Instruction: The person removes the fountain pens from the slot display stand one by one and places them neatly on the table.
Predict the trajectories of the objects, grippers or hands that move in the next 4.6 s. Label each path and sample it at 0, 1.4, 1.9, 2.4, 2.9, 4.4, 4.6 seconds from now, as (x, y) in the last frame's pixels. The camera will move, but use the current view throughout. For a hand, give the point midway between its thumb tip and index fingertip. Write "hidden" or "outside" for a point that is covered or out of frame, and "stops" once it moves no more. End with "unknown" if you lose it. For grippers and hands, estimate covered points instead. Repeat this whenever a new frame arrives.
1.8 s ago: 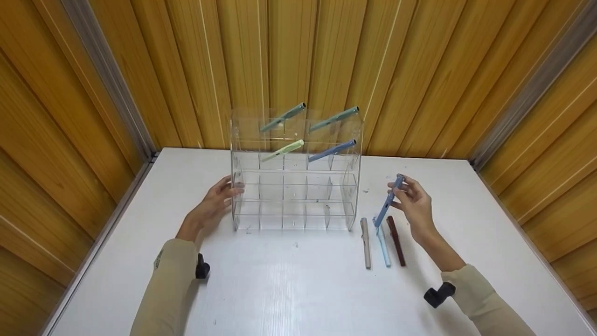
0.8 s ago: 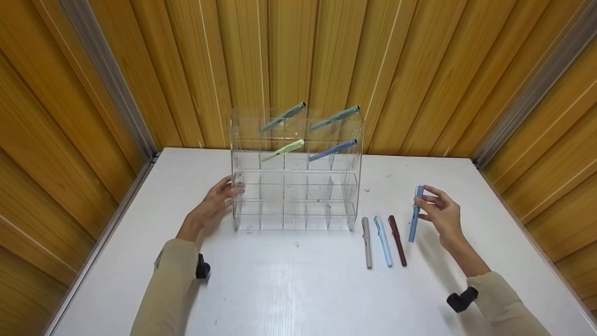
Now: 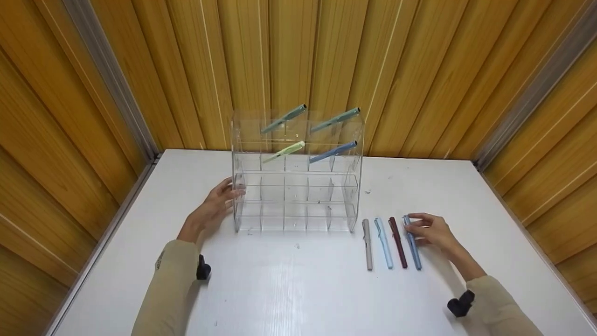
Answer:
right hand: (413, 224) (415, 220) (411, 211) (394, 203) (379, 197) (361, 157) (360, 154)

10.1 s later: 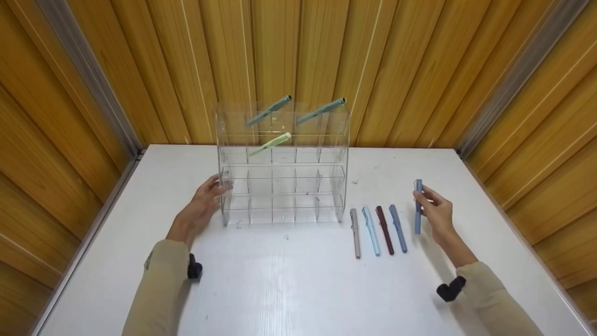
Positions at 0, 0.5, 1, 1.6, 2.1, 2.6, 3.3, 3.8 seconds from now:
blue fountain pen: (418, 206) (417, 222) (413, 227) (414, 228) (414, 229) (416, 237) stops
right hand: (423, 192) (419, 207) (412, 213) (413, 216) (416, 215) (416, 207) (384, 199) (359, 185)

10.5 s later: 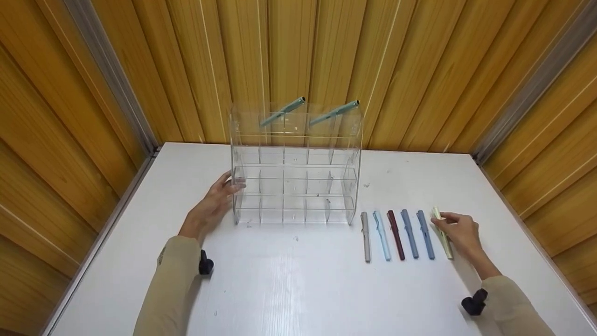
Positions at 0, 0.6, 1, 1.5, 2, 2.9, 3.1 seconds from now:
right hand: (441, 219) (443, 223) (443, 222) (440, 196) (416, 166) (367, 116) (363, 112)

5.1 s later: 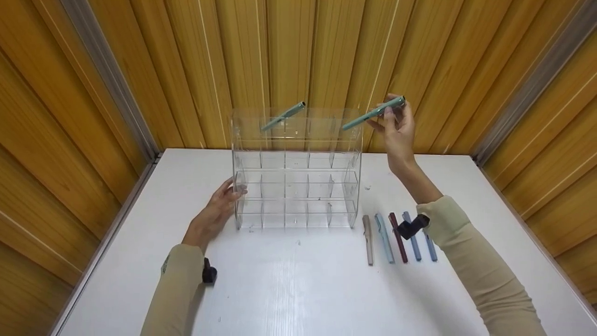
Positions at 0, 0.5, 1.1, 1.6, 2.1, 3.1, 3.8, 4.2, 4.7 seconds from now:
teal-green fountain pen: (373, 113) (386, 135) (402, 157) (419, 173) (430, 185) (457, 212) (464, 232) (464, 239) (464, 241)
right hand: (391, 106) (405, 123) (417, 141) (428, 157) (440, 171) (462, 200) (464, 219) (463, 228) (464, 231)

